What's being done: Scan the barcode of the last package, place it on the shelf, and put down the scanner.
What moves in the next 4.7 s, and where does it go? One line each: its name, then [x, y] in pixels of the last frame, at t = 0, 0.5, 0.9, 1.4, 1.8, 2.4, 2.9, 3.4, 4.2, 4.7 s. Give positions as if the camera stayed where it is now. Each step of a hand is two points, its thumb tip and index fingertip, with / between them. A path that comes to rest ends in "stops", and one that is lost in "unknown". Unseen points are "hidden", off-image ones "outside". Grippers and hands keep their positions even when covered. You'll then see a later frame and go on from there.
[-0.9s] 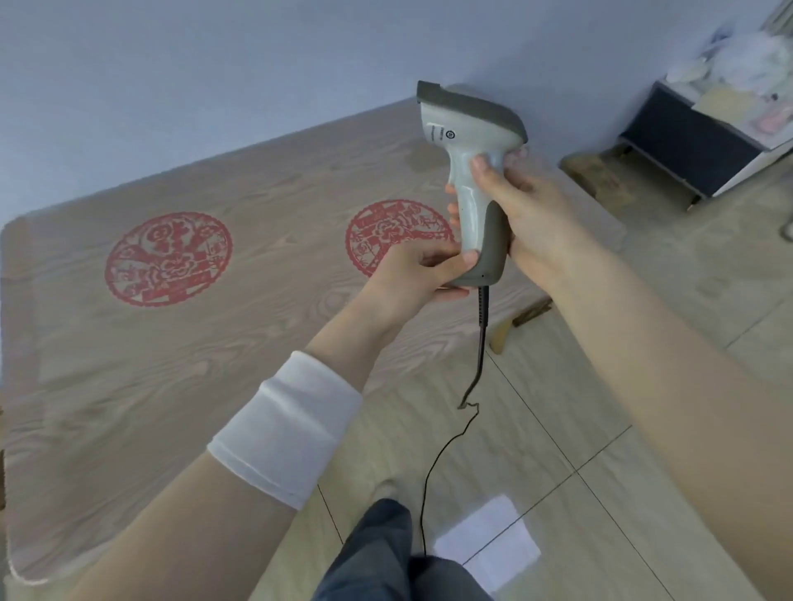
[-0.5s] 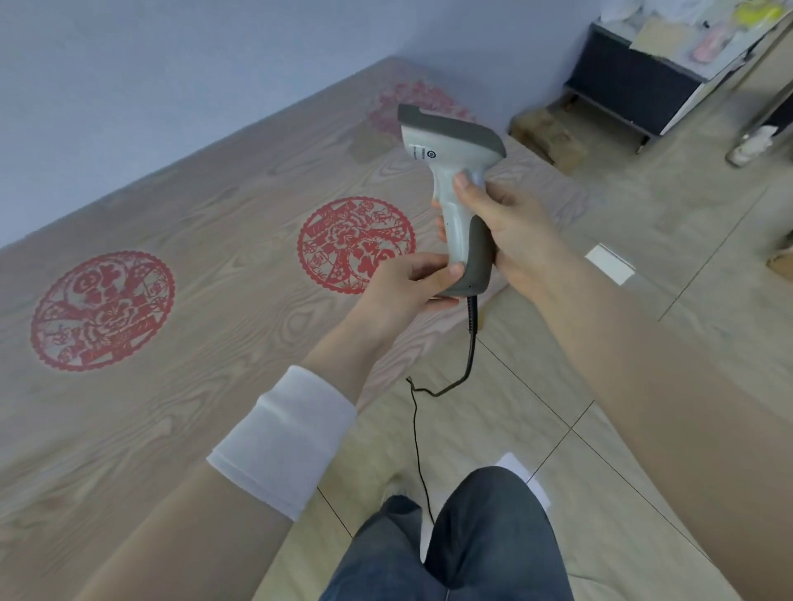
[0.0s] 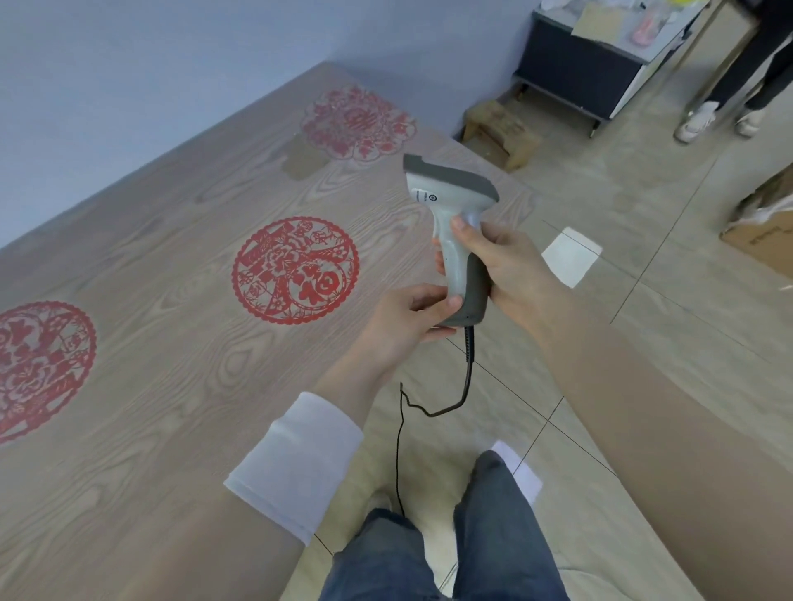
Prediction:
grey corded barcode scanner: [456, 239] [617, 254] [679, 222] [684, 195] [627, 130] [607, 76] [566, 54] [537, 66] [488, 128] [459, 191]
left hand: [456, 299]/[462, 298] [619, 298]/[622, 298] [684, 263]/[677, 266] [683, 230]/[675, 234] [630, 162]/[620, 168] [619, 96]/[607, 103] [588, 73]/[575, 83] [562, 77]/[554, 86] [510, 140]/[506, 150] [475, 202]/[473, 214]
right hand: [448, 220]/[436, 237] [615, 245]/[609, 257] [684, 214]/[665, 225] [687, 186]/[671, 198] [630, 120]/[621, 132] [606, 67]/[598, 79] [565, 46]/[559, 54] [533, 65]/[526, 72] [488, 126]/[483, 137] [460, 190]/[460, 193]

